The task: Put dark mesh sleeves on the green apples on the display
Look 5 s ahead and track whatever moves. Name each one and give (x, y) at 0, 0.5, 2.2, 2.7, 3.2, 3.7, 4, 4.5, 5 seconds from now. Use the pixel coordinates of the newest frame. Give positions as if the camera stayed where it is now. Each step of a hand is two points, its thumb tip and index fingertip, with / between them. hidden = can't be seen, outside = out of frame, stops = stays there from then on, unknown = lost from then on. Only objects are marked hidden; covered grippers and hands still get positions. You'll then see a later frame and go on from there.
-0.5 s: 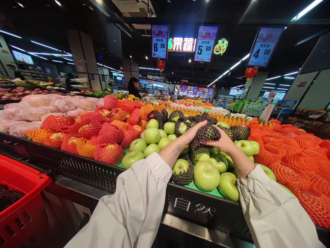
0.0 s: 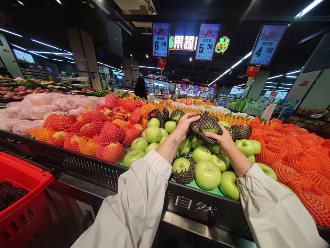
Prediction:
green apple: (207, 127) (221, 126) (212, 130) (216, 130) (214, 128) (216, 124) (225, 124) (228, 123) (232, 124)
dark mesh sleeve: (206, 128) (220, 126) (212, 130) (216, 130) (215, 128) (216, 124) (224, 124) (228, 123) (233, 124)
green apple: (201, 154) (201, 154) (201, 154) (201, 154) (201, 154) (201, 154) (201, 154) (202, 153) (203, 135)
right hand: (205, 133)/(209, 125) (225, 121)/(223, 121) (212, 125)/(209, 124) (224, 120)/(224, 123) (231, 118)/(220, 121) (211, 129)/(225, 114) (214, 126)/(232, 115) (217, 124)/(235, 116) (221, 122)/(241, 116)

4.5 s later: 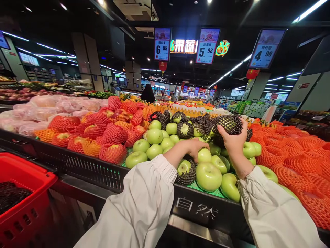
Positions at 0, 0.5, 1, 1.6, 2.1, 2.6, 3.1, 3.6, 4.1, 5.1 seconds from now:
green apple: (228, 125) (233, 126) (225, 135) (225, 135) (225, 135) (225, 135) (225, 135) hidden hidden hidden
dark mesh sleeve: (228, 125) (233, 126) (226, 136) (226, 136) (226, 136) (226, 136) (226, 136) hidden hidden hidden
green apple: (203, 154) (204, 137) (189, 109) (189, 109) (189, 111) (188, 111) (197, 115) (207, 126) (205, 126) (210, 131)
dark mesh sleeve: hidden hidden (201, 148) (198, 154) (199, 155) (199, 155) (206, 157) (212, 142) (209, 132) (211, 133)
left hand: (194, 164)/(208, 151) (200, 146)/(208, 130) (192, 117)/(184, 101) (192, 117)/(184, 101) (198, 116)/(182, 104) (186, 105)/(187, 108) (203, 114)/(200, 113) (214, 123)/(214, 126) (203, 116)/(206, 120) unknown
right hand: (218, 126)/(236, 119) (222, 124)/(241, 119) (199, 156)/(198, 141) (195, 162)/(195, 150) (199, 139)/(203, 132) (212, 128)/(217, 132) (200, 139)/(200, 141) (218, 124)/(216, 126) (213, 128)/(215, 131) (221, 123)/(215, 126)

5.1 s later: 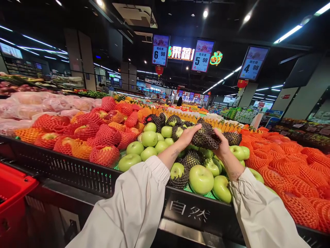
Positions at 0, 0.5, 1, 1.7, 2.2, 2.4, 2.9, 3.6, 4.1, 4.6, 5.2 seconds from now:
green apple: (204, 135) (200, 132) (205, 135) (202, 133) (218, 131) (215, 132) (206, 136) (208, 138) (204, 133) (202, 136) (203, 136)
dark mesh sleeve: (205, 136) (201, 132) (205, 135) (202, 133) (218, 131) (215, 133) (207, 136) (209, 138) (204, 133) (201, 136) (202, 136)
right hand: (214, 128)/(208, 131) (203, 136)/(203, 133) (203, 137)/(207, 129) (202, 137)/(206, 122) (222, 127)/(220, 127) (217, 129)/(218, 128) (215, 128)/(207, 131) (208, 136)/(213, 127) (215, 127)/(205, 129) (196, 146)/(203, 129) (193, 149)/(204, 122)

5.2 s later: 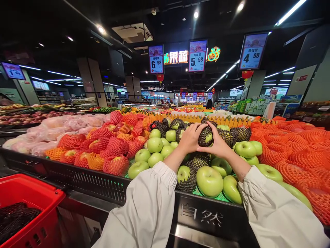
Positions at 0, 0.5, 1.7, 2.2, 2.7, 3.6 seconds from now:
green apple: hidden hidden hidden (221, 136) (262, 119) (259, 118)
dark mesh sleeve: hidden hidden hidden (220, 136) (262, 119) (259, 118)
green apple: (206, 136) (208, 135) (202, 127) (203, 130) (208, 129) (212, 126)
dark mesh sleeve: (206, 136) (208, 135) (202, 127) (204, 130) (209, 129) (212, 126)
left hand: (205, 143)/(207, 126) (208, 147)/(213, 126) (207, 130)/(198, 121) (208, 138)/(201, 120) (214, 139)/(205, 121) (216, 124)/(213, 123)
right hand: (197, 150)/(205, 121) (200, 142)/(206, 124) (203, 136)/(220, 114) (214, 144)/(224, 132) (247, 121)/(280, 113) (246, 120)/(280, 111)

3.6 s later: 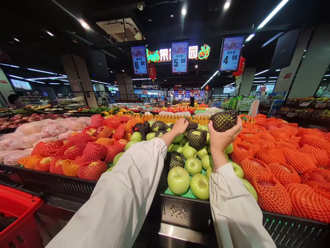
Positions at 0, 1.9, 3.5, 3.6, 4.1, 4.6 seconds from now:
green apple: (224, 121) (175, 139) (172, 122) (171, 121) (172, 125) (172, 125)
dark mesh sleeve: (224, 121) (174, 138) (172, 122) (171, 121) (172, 125) (172, 125)
green apple: (191, 127) (159, 123) (154, 120) (155, 121) (169, 121) (169, 121)
dark mesh sleeve: (191, 127) (159, 123) (154, 119) (155, 120) (169, 120) (169, 120)
left hand: (193, 125)/(193, 124) (157, 119)/(157, 122) (166, 131)/(158, 121) (167, 132)/(159, 122) (173, 139)/(172, 127) (175, 138)/(174, 126)
right hand: (214, 122)/(240, 115) (185, 146)/(186, 127) (172, 131)/(185, 119) (172, 130)/(186, 118) (177, 120)/(187, 111) (182, 129)/(185, 130)

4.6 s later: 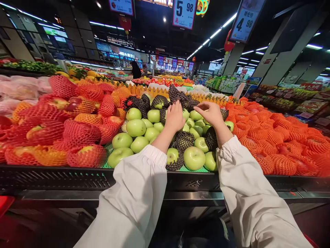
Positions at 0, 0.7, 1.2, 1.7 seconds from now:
right hand: (194, 109)/(195, 109) (200, 129)/(205, 128) (211, 150)/(210, 130) (236, 137)/(240, 132)

